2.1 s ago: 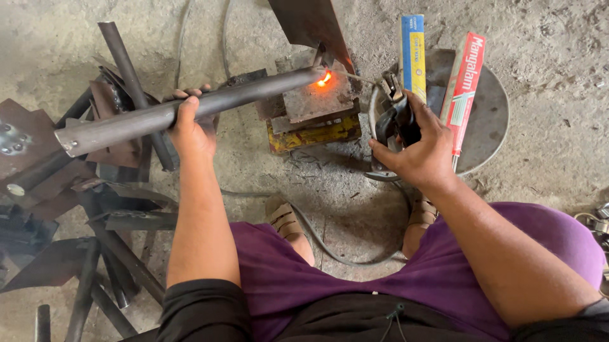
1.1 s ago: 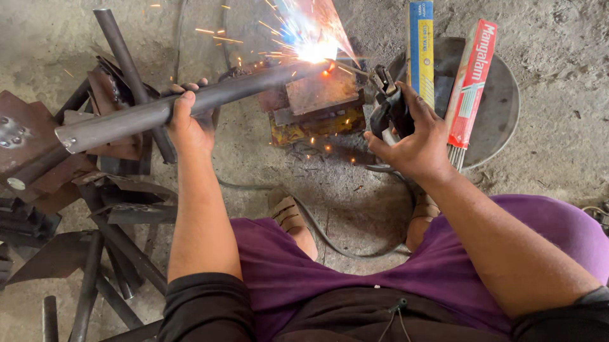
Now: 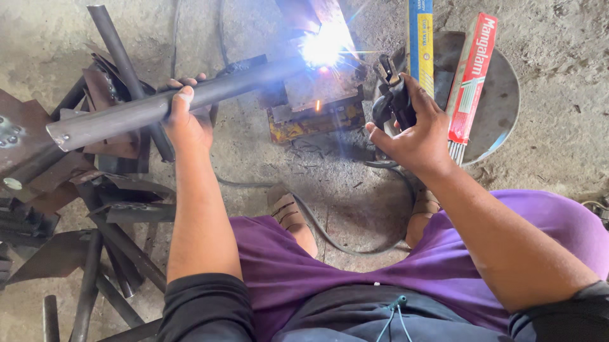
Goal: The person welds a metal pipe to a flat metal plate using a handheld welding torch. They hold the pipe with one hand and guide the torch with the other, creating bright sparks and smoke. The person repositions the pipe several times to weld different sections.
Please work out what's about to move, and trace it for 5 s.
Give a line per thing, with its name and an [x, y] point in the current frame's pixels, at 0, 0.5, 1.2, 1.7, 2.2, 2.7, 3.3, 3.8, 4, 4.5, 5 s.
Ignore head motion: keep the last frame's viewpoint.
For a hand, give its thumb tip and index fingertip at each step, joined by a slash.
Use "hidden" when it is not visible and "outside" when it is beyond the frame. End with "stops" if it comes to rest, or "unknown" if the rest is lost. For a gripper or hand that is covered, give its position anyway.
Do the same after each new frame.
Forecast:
metal pipe with rusty plate (hoe): [224, 88] [223, 89] [221, 89] [221, 88] [221, 87] [221, 87] [219, 88] [223, 86] [245, 96] [390, 100] [403, 95]
black welding electrode holder: [398, 95] [394, 95] [395, 95] [395, 95] [402, 92] [395, 94] [393, 95] [409, 86] [420, 74] [442, 59] [436, 53]
left hand: [189, 92]/[176, 86] [189, 93]/[175, 86] [190, 91]/[177, 84] [189, 89]/[175, 84] [191, 92]/[178, 85] [189, 90]/[176, 85] [188, 95]/[176, 87] [196, 87]/[182, 81] [262, 98]/[245, 85] [427, 161]/[436, 153] [448, 164]/[455, 159]
right hand: [370, 127]/[405, 72] [368, 125]/[402, 72] [369, 126]/[404, 71] [368, 127]/[402, 74] [372, 123]/[409, 70] [368, 126]/[404, 71] [366, 127]/[399, 74] [375, 118]/[415, 63] [389, 105]/[440, 44] [418, 96]/[451, 34] [414, 92]/[443, 31]

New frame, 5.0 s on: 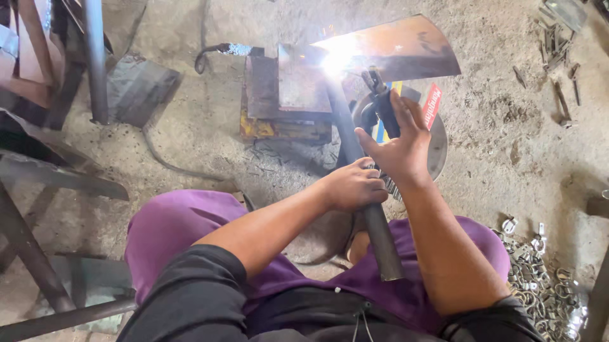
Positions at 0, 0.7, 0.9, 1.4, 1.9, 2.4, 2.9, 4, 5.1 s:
metal pipe with rusty plate (hoe): [348, 133] [352, 139] [350, 140] [350, 142] [350, 141] [350, 143] [349, 142] [335, 122] [323, 140]
black welding electrode holder: [384, 106] [387, 106] [386, 104] [385, 104] [388, 106] [386, 109] [390, 105] [422, 104] [394, 114]
left hand: [371, 201]/[377, 198] [374, 205]/[373, 202] [373, 206]/[373, 203] [371, 201]/[375, 201] [373, 204]/[372, 201] [372, 204]/[374, 201] [372, 204]/[375, 201] [347, 169]/[356, 149] [324, 195]/[335, 189]
right hand: [360, 132]/[393, 91] [364, 131]/[399, 90] [361, 130]/[396, 89] [361, 131]/[397, 88] [365, 132]/[399, 90] [364, 134]/[397, 94] [366, 133]/[402, 90] [391, 120]/[438, 85] [365, 132]/[404, 96]

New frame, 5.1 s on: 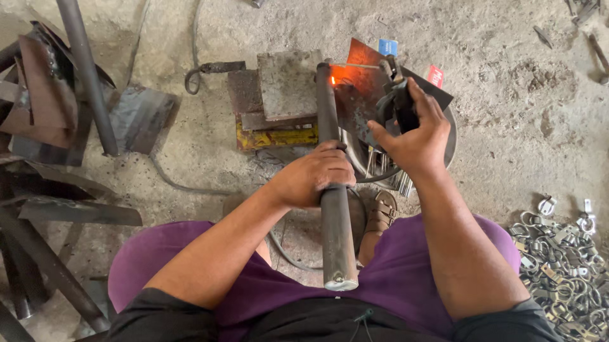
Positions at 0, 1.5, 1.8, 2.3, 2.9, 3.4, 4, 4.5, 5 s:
metal pipe with rusty plate (hoe): [330, 138] [334, 143] [337, 142] [337, 141] [333, 138] [330, 134] [322, 129] [317, 126] [312, 123]
black welding electrode holder: [402, 100] [418, 89] [382, 101] [385, 99] [397, 96] [397, 96] [395, 99] stops
left hand: [339, 194]/[348, 186] [345, 198]/[356, 190] [352, 198]/[358, 193] [350, 200]/[358, 192] [341, 208]/[353, 185] [337, 200]/[345, 184] [337, 189]/[335, 175] [332, 183]/[327, 168] [325, 173]/[319, 164]
right hand: [374, 123]/[411, 80] [393, 101]/[411, 86] [362, 126]/[391, 80] [363, 124]/[394, 79] [371, 119]/[408, 78] [370, 118]/[406, 78] [368, 122]/[403, 79] stops

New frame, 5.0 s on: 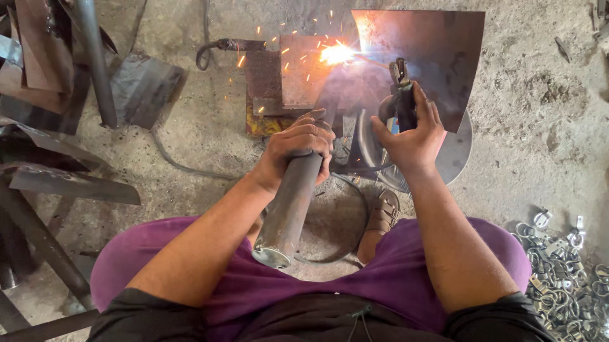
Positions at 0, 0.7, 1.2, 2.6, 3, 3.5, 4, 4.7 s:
metal pipe with rusty plate (hoe): [322, 112] [318, 110] [316, 106] [305, 98] [301, 102] [300, 106] [295, 108] [294, 107]
black welding electrode holder: [403, 99] [398, 104] [404, 103] [402, 105] [397, 110] stops
left hand: [329, 165]/[325, 155] [323, 158]/[316, 153] [321, 156]/[316, 149] [303, 130]/[289, 123] [288, 142]/[278, 134] [284, 151]/[274, 144] [280, 149]/[269, 143] [278, 145]/[268, 140]
right hand: [375, 119]/[416, 81] [371, 124]/[410, 88] [372, 119]/[416, 83] [371, 123]/[416, 88] [365, 127]/[408, 92] [367, 128]/[406, 95] [367, 127]/[390, 110] [367, 128]/[405, 94]

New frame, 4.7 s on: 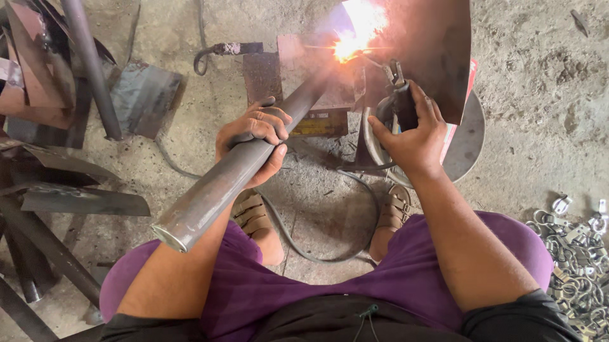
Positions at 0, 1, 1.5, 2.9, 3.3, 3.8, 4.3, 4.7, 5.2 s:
metal pipe with rusty plate (hoe): [297, 105] [294, 103] [292, 104] [257, 81] outside outside stops
black welding electrode holder: [402, 101] [402, 100] [401, 99] [491, 112] [494, 113] [498, 106] [452, 87] [450, 73] [468, 73]
left hand: [283, 145]/[272, 141] [281, 138]/[266, 132] [281, 139]/[267, 133] [253, 17]/[229, 11] outside [255, 74]/[234, 46] [181, 160]/[175, 160] [202, 189]/[194, 191] [180, 147]/[169, 160]
right hand: [373, 120]/[410, 82] [373, 119]/[410, 83] [375, 120]/[407, 83] [513, 96]/[497, 100] [516, 98]/[500, 100] [536, 92]/[501, 97] [479, 59]/[454, 68] [465, 40]/[453, 54] [468, 38]/[456, 52]

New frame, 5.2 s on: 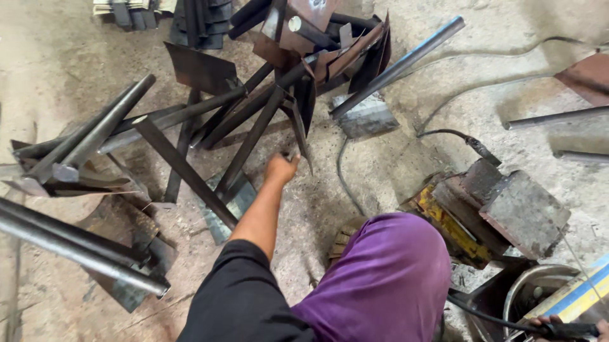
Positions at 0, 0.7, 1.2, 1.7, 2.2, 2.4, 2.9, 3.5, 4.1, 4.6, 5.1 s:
black welding electrode holder: [571, 331] hidden hidden outside [510, 311] [500, 298] [482, 233] [446, 201] [449, 218] stops
metal pipe with gray plate (hoe): [259, 128] [275, 144] [303, 170] [457, 110] [555, 129] [589, 180] outside outside outside outside outside
left hand: [305, 149]/[288, 149] [323, 169]/[316, 165] [290, 154]/[291, 162] [410, 116]/[406, 95] [449, 116]/[460, 95] [468, 151]/[485, 133] [455, 155]/[463, 133] [436, 132]/[444, 113] [417, 130]/[438, 125] [438, 139]/[445, 114] [444, 146]/[450, 118]
right hand: [596, 303]/[572, 303] outside/[589, 331] outside/[595, 321] outside/[563, 328] [526, 301]/[514, 298] [504, 286]/[499, 288] [455, 216]/[488, 231] [413, 198]/[462, 209] [420, 210]/[455, 213] [433, 212]/[444, 219] [412, 214]/[456, 220]

